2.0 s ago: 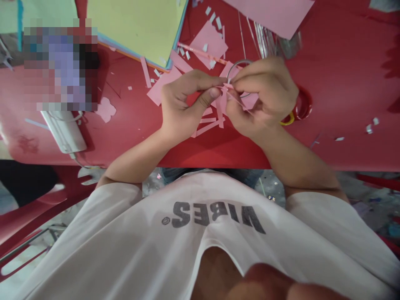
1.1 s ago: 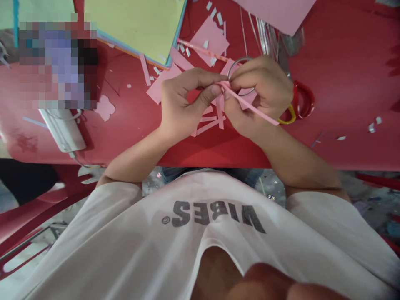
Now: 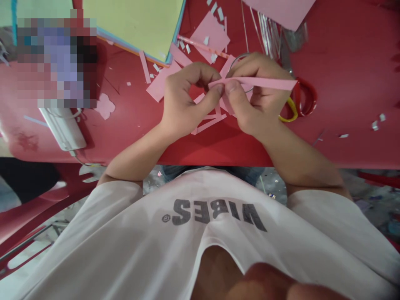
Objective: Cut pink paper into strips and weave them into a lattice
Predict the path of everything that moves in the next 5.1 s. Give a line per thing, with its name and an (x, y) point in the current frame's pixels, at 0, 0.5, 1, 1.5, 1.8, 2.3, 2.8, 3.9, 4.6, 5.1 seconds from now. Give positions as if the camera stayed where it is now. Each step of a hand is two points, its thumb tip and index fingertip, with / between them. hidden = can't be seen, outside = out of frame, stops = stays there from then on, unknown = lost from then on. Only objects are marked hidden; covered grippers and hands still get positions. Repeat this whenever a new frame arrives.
joined pink paper strips: (230, 83) (228, 85) (227, 85) (227, 76) (223, 71) (223, 71) (223, 70) (217, 68) (224, 78) (223, 75)
left hand: (227, 88)/(217, 91) (234, 90)/(216, 97) (233, 91)/(216, 99) (220, 76)/(221, 85) (216, 66)/(219, 75) (220, 75)/(219, 80) (218, 73)/(219, 81) (217, 66)/(214, 75) (219, 78)/(222, 74) (219, 83)/(222, 74)
right hand: (230, 87)/(230, 89) (229, 91)/(226, 90) (230, 93)/(224, 90) (230, 81)/(227, 82) (226, 80)/(229, 88) (226, 77)/(231, 89) (227, 78)/(232, 92) (220, 82)/(221, 86) (227, 76)/(232, 86) (238, 70)/(239, 79)

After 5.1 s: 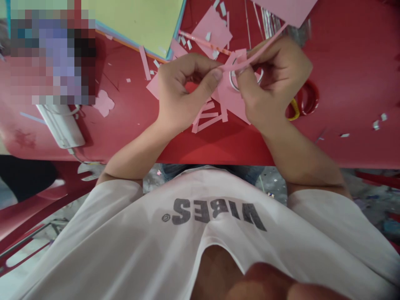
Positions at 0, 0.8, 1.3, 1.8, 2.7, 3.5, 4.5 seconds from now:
left hand: (222, 80)/(224, 70) (220, 80)/(225, 72) (221, 76)/(223, 74) (216, 55)/(222, 63) (219, 75)/(216, 78) (219, 67)/(218, 73) (211, 62)/(216, 73)
right hand: (241, 66)/(241, 75) (227, 79)/(233, 86) (226, 80)/(232, 88) (226, 80)/(231, 88) (216, 83)/(225, 90) (219, 84)/(222, 88) (210, 91)/(219, 99)

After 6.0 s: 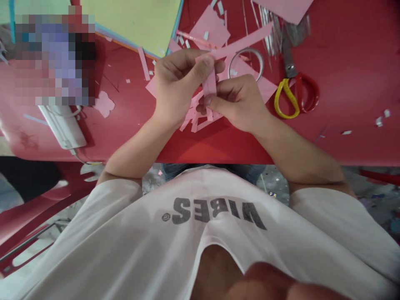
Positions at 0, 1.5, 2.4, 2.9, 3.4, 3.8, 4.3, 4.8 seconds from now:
joined pink paper strips: (211, 65) (202, 57) (185, 57) (206, 70) (221, 83) stops
thin white tape roll: (246, 69) (246, 69) (249, 62) (264, 38) (277, 19) (250, 22) (259, 19) (247, 35)
left hand: (211, 58)/(215, 65) (185, 45)/(208, 37) (189, 48)/(186, 34) (207, 70)/(211, 57) (211, 75)/(209, 35) (221, 91)/(228, 41) (231, 104)/(235, 51) (223, 81)/(224, 30)

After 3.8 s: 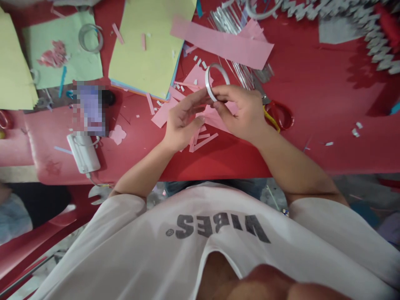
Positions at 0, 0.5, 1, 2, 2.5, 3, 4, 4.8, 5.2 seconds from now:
thin white tape roll: (217, 83) (226, 78) (220, 86) (220, 96) (238, 87) stops
left hand: (206, 122)/(207, 91) (214, 131)/(214, 96) (205, 117)/(203, 86) (207, 108)/(205, 113) (177, 85)/(178, 96) (195, 105)/(213, 98) (204, 146)/(217, 103) (209, 141)/(219, 99) (194, 124)/(211, 88)
right hand: (214, 105)/(209, 98) (216, 100)/(212, 98) (211, 106)/(214, 109) (210, 112)/(213, 119) (223, 91)/(233, 96) (218, 105)/(223, 103) (218, 111)/(230, 117) (225, 112)/(235, 115) (233, 96)/(236, 98)

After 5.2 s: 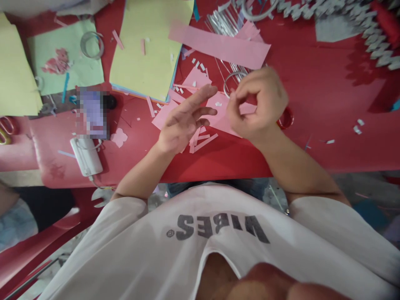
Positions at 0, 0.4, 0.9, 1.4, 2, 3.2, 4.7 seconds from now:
small piece of white tape: hidden hidden hidden hidden hidden (214, 107) (207, 114)
left hand: (193, 126)/(209, 90) (183, 119)/(211, 90) (192, 128)/(218, 96) (192, 132)/(218, 97) (201, 140)/(219, 98) (199, 135)/(212, 103) (205, 115)/(208, 109)
right hand: (231, 97)/(234, 99) (235, 85)/(236, 83) (222, 101)/(218, 104) (221, 103)/(220, 102) (222, 104)/(219, 108) (219, 113)/(218, 98) (204, 115)/(214, 118)

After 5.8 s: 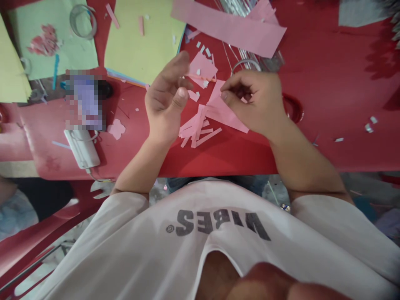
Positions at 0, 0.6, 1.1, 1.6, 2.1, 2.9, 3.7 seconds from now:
short pink paper strip: (209, 136) (209, 138) (211, 140) (203, 144) (190, 174) (215, 128) (214, 108)
left hand: (187, 95)/(187, 66) (204, 105)/(205, 79) (204, 100)/(204, 85) (201, 98)/(202, 87) (202, 98)/(203, 89) (196, 99)/(200, 84) (203, 103)/(197, 81)
right hand: (224, 96)/(220, 97) (223, 131)/(225, 134) (224, 132)/(224, 133) (210, 151)/(211, 141) (195, 179)/(194, 175) (211, 121)/(220, 125) (233, 93)/(220, 105)

